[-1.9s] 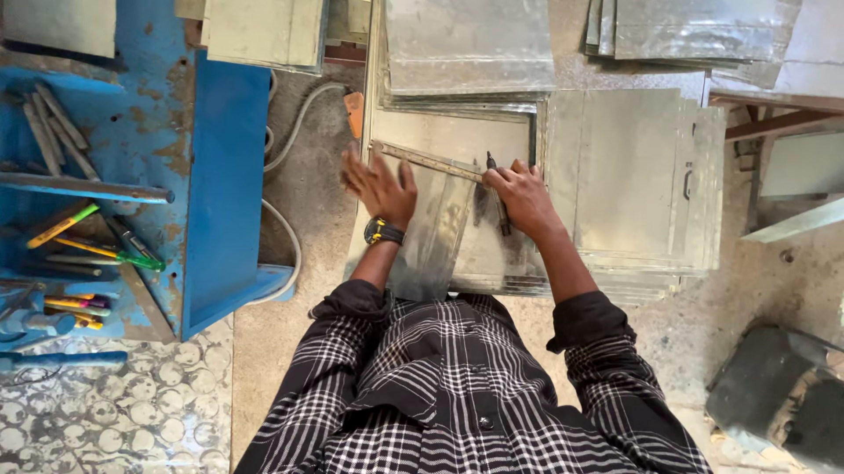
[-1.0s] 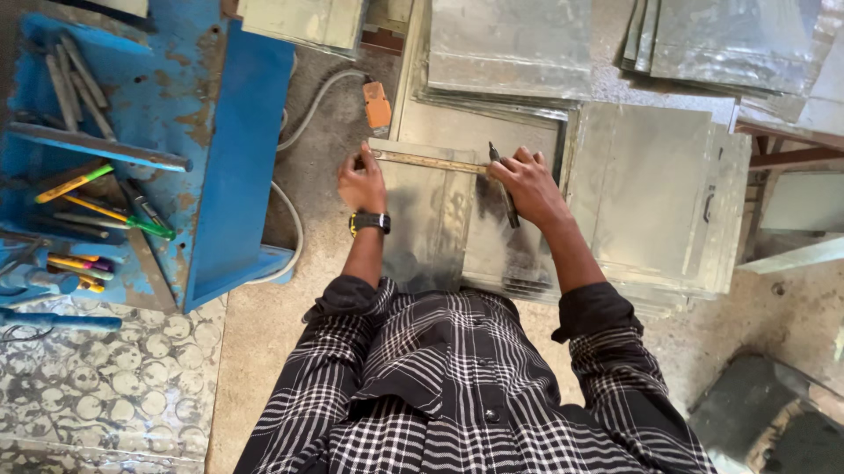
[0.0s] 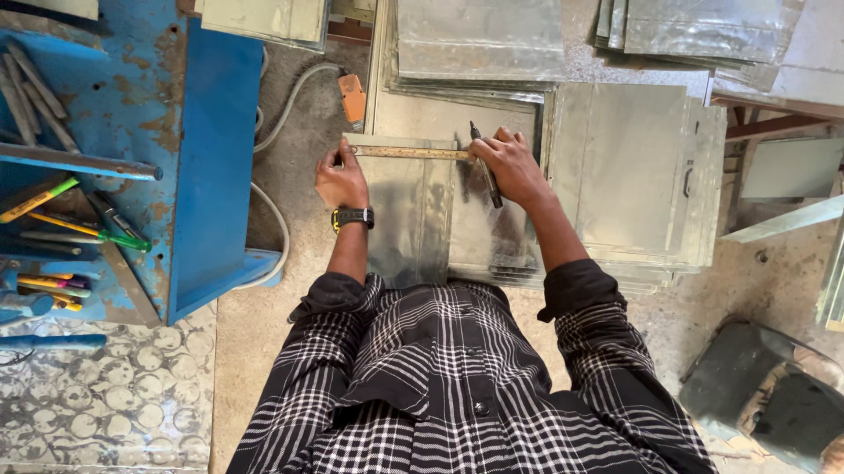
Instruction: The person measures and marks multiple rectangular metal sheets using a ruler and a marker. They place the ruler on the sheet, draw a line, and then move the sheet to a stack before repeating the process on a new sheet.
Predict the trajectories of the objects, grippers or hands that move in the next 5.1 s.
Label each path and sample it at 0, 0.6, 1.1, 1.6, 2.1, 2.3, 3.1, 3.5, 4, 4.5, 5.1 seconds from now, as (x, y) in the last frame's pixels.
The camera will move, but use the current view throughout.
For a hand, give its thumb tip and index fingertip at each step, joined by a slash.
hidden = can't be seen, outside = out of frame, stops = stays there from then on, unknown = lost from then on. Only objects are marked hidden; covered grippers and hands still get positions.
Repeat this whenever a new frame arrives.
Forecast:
tape measure with yellow blade: (417, 153) (414, 155) (434, 204) (401, 243) (412, 243) stops
black marker: (487, 165) (486, 170) (510, 236) (469, 256) (475, 259) (475, 258) stops
rectangular metal sheet: (400, 212) (400, 212) (394, 202) (396, 162) stops
left hand: (344, 140)/(343, 152) (331, 142)/(335, 150) (347, 222)/(341, 229) (309, 223)/(336, 221) (347, 232)/(342, 233) (347, 232)/(342, 234) (347, 233)/(342, 235) stops
right hand: (484, 156)/(476, 154) (486, 161)/(474, 157) (513, 226)/(496, 216) (473, 258)/(460, 247) (473, 255)/(465, 248) (474, 253)/(465, 248) (474, 250)/(466, 245) stops

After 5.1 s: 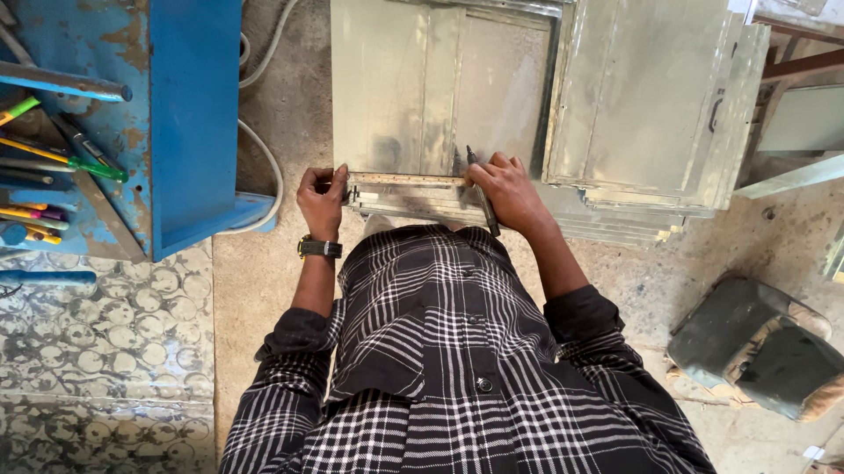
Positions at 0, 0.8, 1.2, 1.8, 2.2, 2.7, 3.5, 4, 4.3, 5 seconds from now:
tape measure with yellow blade: (414, 180) (413, 182) (413, 182) (422, 60) (426, 38) (431, 46) (431, 62) (430, 66) (433, 73) (428, 75)
black marker: (483, 191) (481, 192) (481, 192) (502, 81) (502, 53) (503, 72) (504, 77) (508, 76) (542, 44) (524, 36)
rectangular metal sheet: (396, 88) (396, 88) (395, 90) (405, 102) (403, 110) (407, 93) (405, 123) stops
small metal scriber: hidden hidden hidden hidden hidden hidden (359, 96) (399, 91) (400, 95) (399, 101)
left hand: (343, 168)/(335, 175) (341, 169)/(335, 176) (341, 170)/(334, 178) (345, 39)/(331, 48) (351, 23)/(339, 34) (381, 26)/(351, 24) (475, 113)/(455, 69) (500, 122)/(489, 74) stops
right hand: (483, 185)/(472, 181) (481, 185)/(473, 182) (483, 188)/(471, 183) (503, 79)/(492, 71) (502, 43)/(490, 35) (508, 66)/(495, 55) (508, 71)/(497, 64) (495, 78)/(494, 59) (518, 35)/(508, 35) (493, 52)/(498, 49)

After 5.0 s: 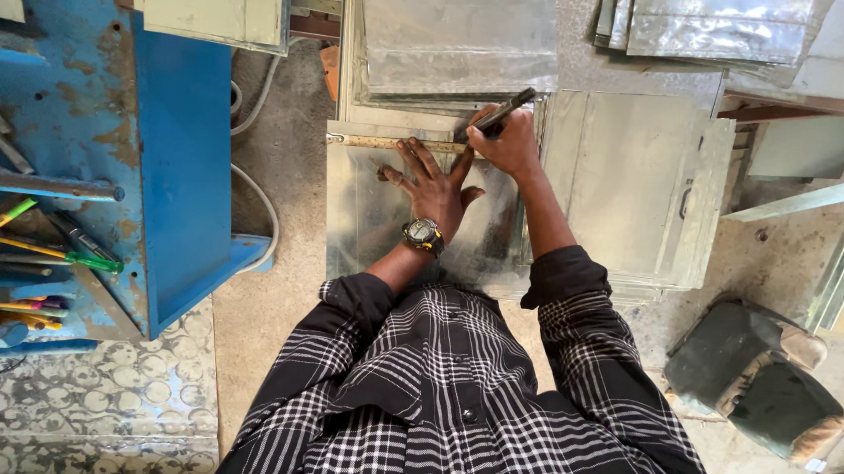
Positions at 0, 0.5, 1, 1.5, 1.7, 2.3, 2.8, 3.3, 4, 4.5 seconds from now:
black marker: (501, 112) (496, 115) (493, 120) (497, 118) (492, 122) (492, 123) (499, 120) (497, 155) (491, 154) (490, 153)
right hand: (471, 129)/(476, 124) (467, 131)/(476, 127) (465, 134)/(471, 128) (466, 131)/(473, 124) (464, 136)/(471, 128) (464, 137)/(471, 129) (467, 127)/(474, 120) (484, 151)/(479, 135) stops

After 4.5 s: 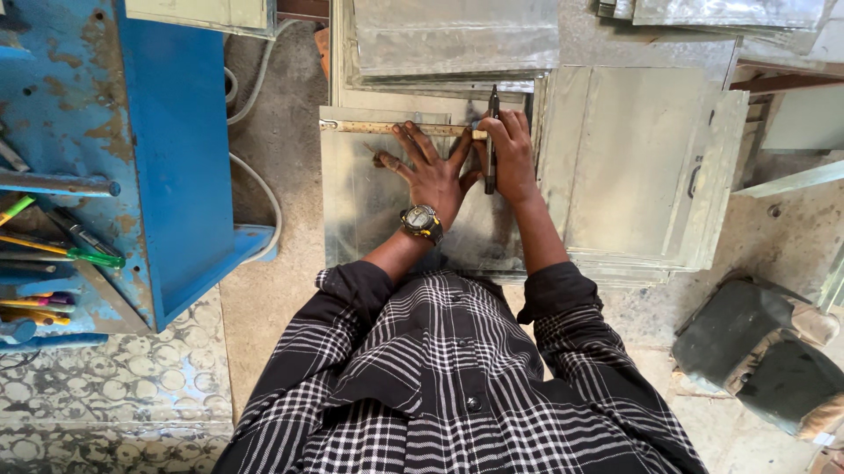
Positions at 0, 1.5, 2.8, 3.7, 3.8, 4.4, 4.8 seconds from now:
tape measure with yellow blade: (409, 129) (514, 165) (522, 191) (466, 196) (452, 193) (399, 167) (370, 79)
black marker: (492, 140) (530, 185) (537, 212) (490, 214) (477, 207) (428, 196) (449, 119)
rectangular metal sheet: (384, 191) (210, 7) outside stops
rectangular metal sheet: (456, 28) (456, 28) outside (342, 154) (342, 154) (359, 157) (359, 157)
left hand: (480, 172)/(470, 123) (144, 19)/(153, 30) outside (350, 221)/(359, 231) (360, 229)/(354, 243) (361, 148)/(358, 149) (300, 54)/(289, 66)
right hand: (479, 140)/(482, 125) (501, 169)/(528, 162) (508, 193)/(536, 192) (458, 200)/(478, 190) (444, 201)/(463, 190) (409, 182)/(410, 182) (445, 108)/(433, 103)

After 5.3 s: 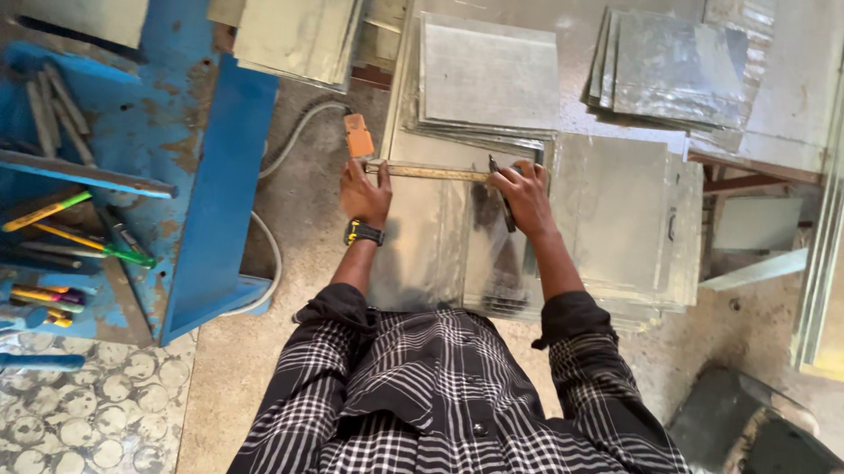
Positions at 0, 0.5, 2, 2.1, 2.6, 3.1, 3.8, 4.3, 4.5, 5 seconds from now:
black marker: (501, 194) (504, 191) (510, 194) (521, 180) (526, 170) (520, 163) (518, 168) stops
left hand: (385, 162)/(364, 164) (384, 164)/(364, 171) (498, 225)/(481, 181) (498, 229)/(485, 182) (506, 241)/(494, 188) stops
right hand: (498, 187)/(491, 181) (500, 186)/(493, 181) (494, 191)/(492, 181) (502, 176)/(499, 162) (497, 174)/(503, 167) (495, 176)/(501, 169) (495, 181)/(498, 174) stops

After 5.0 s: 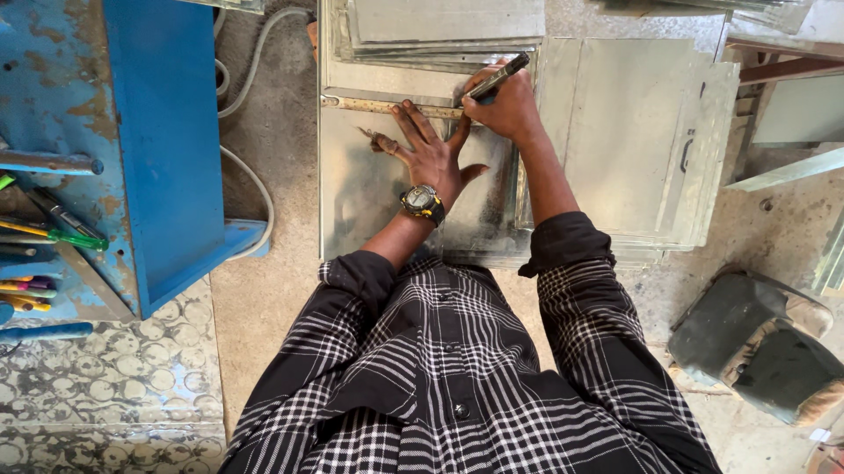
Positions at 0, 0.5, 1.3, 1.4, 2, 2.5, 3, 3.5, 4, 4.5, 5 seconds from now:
tape measure with yellow blade: (404, 108) (402, 108) (402, 108) (402, 108) (403, 107) (405, 104) (418, 85) (454, 165) (422, 199) (378, 202) (378, 204)
black marker: (496, 79) (494, 79) (493, 79) (493, 80) (494, 77) (492, 77) (483, 115) (470, 175) (437, 207) (444, 213) (458, 217)
rectangular metal sheet: (382, 174) (382, 174) (382, 174) (382, 174) (382, 174) (382, 174) (382, 174) (353, 157) (344, 135) (340, 123) (340, 123)
left hand: (486, 171)/(467, 108) (486, 171)/(466, 107) (484, 171)/(466, 106) (483, 172)/(465, 107) (485, 168)/(465, 104) (485, 167)/(467, 102) (410, 137)/(366, 102) (290, 172)/(291, 190) (298, 168)/(295, 165) (308, 189)/(310, 198) (303, 194)/(288, 196)
right hand: (468, 102)/(472, 91) (466, 101)/(470, 90) (464, 101)/(469, 88) (465, 99)/(469, 87) (464, 97)/(470, 86) (467, 82)/(468, 68) (486, 113)/(466, 90) (458, 172)/(457, 160) (419, 206)/(426, 196) (446, 215)/(431, 210) (466, 214)/(446, 202)

